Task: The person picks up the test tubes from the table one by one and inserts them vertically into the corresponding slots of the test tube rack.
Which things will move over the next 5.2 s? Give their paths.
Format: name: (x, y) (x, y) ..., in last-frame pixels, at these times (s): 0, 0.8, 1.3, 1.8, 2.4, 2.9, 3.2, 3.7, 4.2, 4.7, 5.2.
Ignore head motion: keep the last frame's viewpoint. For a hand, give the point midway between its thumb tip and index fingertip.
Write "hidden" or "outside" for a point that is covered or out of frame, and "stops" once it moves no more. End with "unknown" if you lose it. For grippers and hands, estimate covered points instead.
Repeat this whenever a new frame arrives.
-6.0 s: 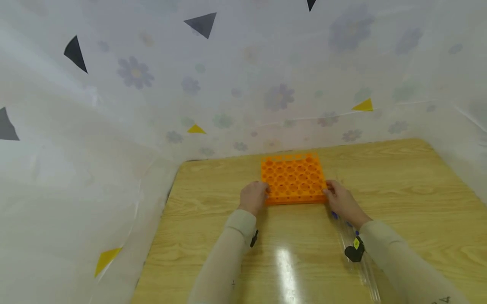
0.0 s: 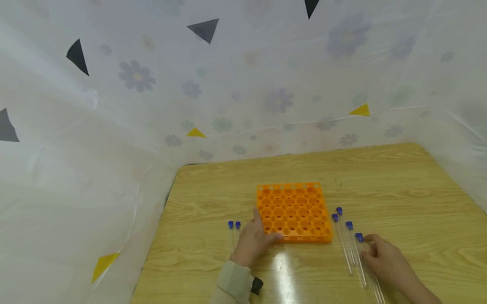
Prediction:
clear test tube with blue cap: (370, 269) (373, 270) (376, 269) (377, 260) (370, 237) (359, 215) (354, 207) (339, 194) (328, 184) (321, 175) (319, 175)
right hand: (364, 246) (366, 247) (368, 248) (372, 237) (364, 215) (353, 194) (348, 187) (339, 175) (330, 168) (325, 162) (323, 163)

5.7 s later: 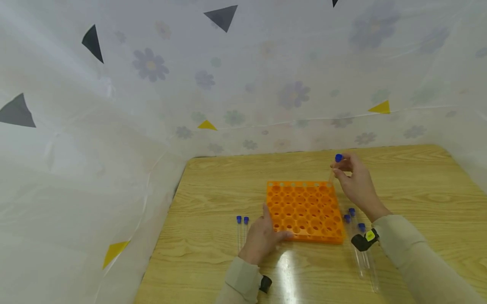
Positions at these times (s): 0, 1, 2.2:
right hand: (336, 164) (334, 171) (339, 174)

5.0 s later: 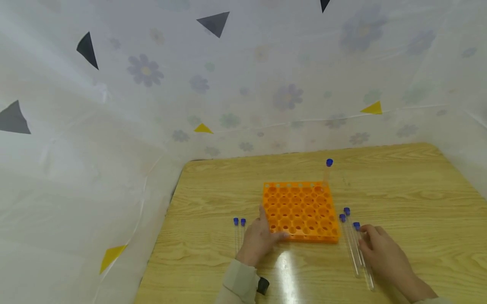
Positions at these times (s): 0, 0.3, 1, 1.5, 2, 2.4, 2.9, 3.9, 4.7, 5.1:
clear test tube with blue cap: (364, 257) (364, 256) (369, 255) (372, 255) (373, 242) (369, 231) (363, 221) (351, 206) (346, 193) (339, 187)
right hand: (362, 237) (362, 236) (366, 234) (368, 234) (368, 221) (364, 209) (357, 199) (350, 184) (349, 174) (346, 172)

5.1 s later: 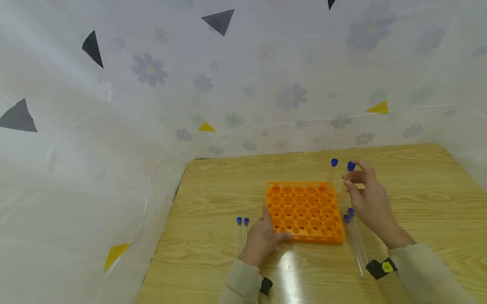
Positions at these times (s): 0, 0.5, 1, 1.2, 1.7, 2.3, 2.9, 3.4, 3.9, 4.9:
clear test tube with blue cap: (343, 187) (340, 186) (338, 187) (338, 187) (335, 188) stops
right hand: (351, 172) (346, 175) (344, 176) (343, 177) (340, 178) (337, 181) (336, 185) (347, 190) (358, 207) (357, 227)

